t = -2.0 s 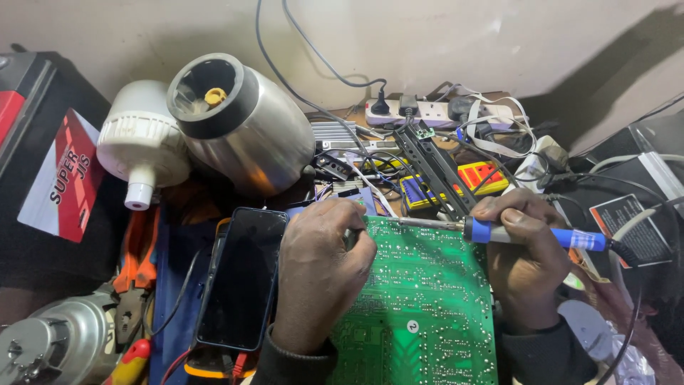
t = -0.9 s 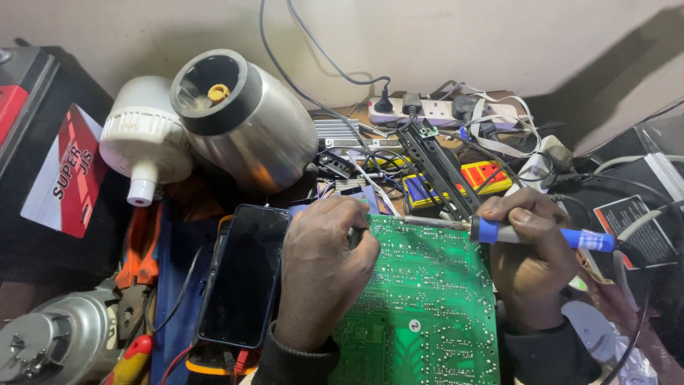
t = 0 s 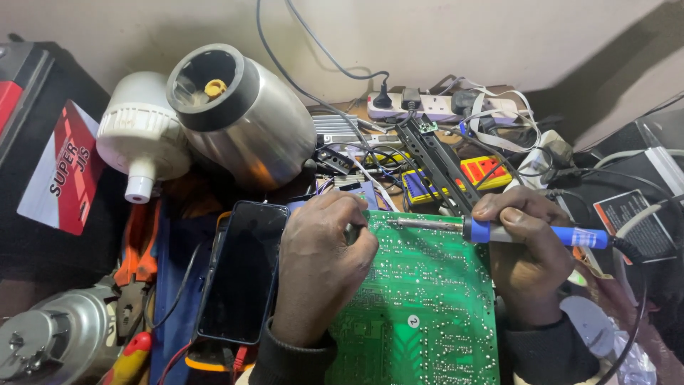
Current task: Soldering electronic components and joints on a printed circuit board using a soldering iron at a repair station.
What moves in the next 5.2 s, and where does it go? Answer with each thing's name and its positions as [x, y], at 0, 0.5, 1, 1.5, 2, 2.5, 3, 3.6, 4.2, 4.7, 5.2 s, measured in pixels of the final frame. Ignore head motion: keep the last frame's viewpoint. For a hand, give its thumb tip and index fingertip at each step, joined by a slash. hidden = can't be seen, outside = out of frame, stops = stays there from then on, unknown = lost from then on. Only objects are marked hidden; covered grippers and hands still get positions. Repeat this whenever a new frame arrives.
right hand: [512, 220]/[488, 219] [513, 224]/[488, 222] [511, 221]/[506, 243] [511, 224]/[487, 221] [512, 223]/[487, 221] [510, 221]/[486, 221] [512, 222]/[486, 219] [507, 221]/[483, 219] [503, 221]/[479, 219] [503, 221]/[477, 217] [513, 217]/[485, 214]

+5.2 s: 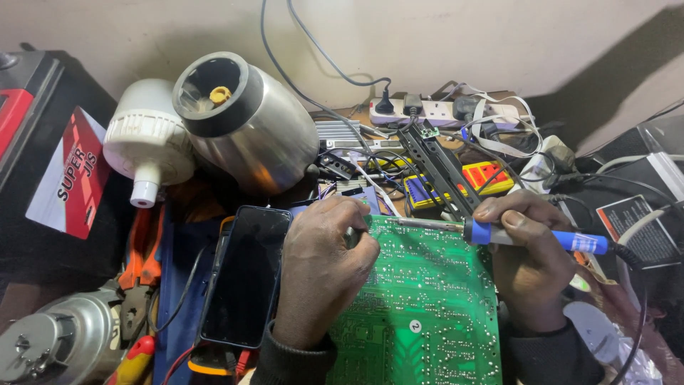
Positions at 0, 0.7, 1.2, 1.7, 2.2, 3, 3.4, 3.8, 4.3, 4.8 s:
blue-handled soldering iron: [498, 234] [497, 238] [494, 237] [495, 238] [501, 233] [541, 221] [513, 229] stops
left hand: [364, 240]/[362, 237] [363, 240]/[361, 236] [365, 239]/[363, 236] [364, 241]/[362, 235] [365, 240]/[363, 237] [370, 238]/[374, 238] [380, 236]/[383, 242] [385, 236]/[387, 240] [381, 239]/[383, 243] [379, 241]/[382, 245]
right hand: [514, 222]/[487, 219] [512, 226]/[490, 226] [506, 225]/[482, 226] [510, 226]/[483, 226] [514, 223]/[488, 220] [561, 205]/[538, 202] [524, 211]/[504, 214] [520, 213]/[499, 216] stops

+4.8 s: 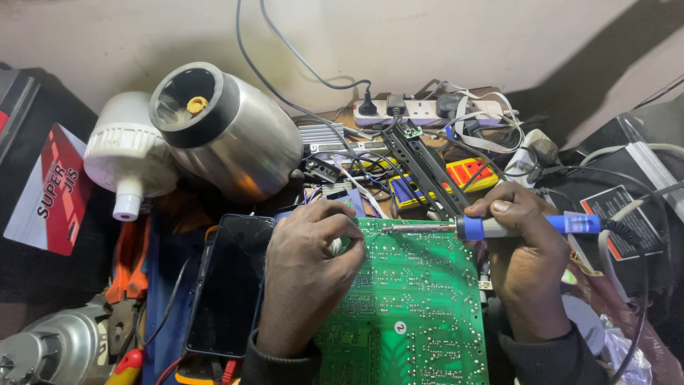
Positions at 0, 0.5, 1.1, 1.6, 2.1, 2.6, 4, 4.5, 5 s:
right hand: [498, 209]/[478, 215] [508, 207]/[490, 204] [505, 209]/[485, 210] [503, 208]/[483, 211] [504, 209]/[484, 210] [501, 207]/[481, 212] [510, 210]/[493, 208] stops

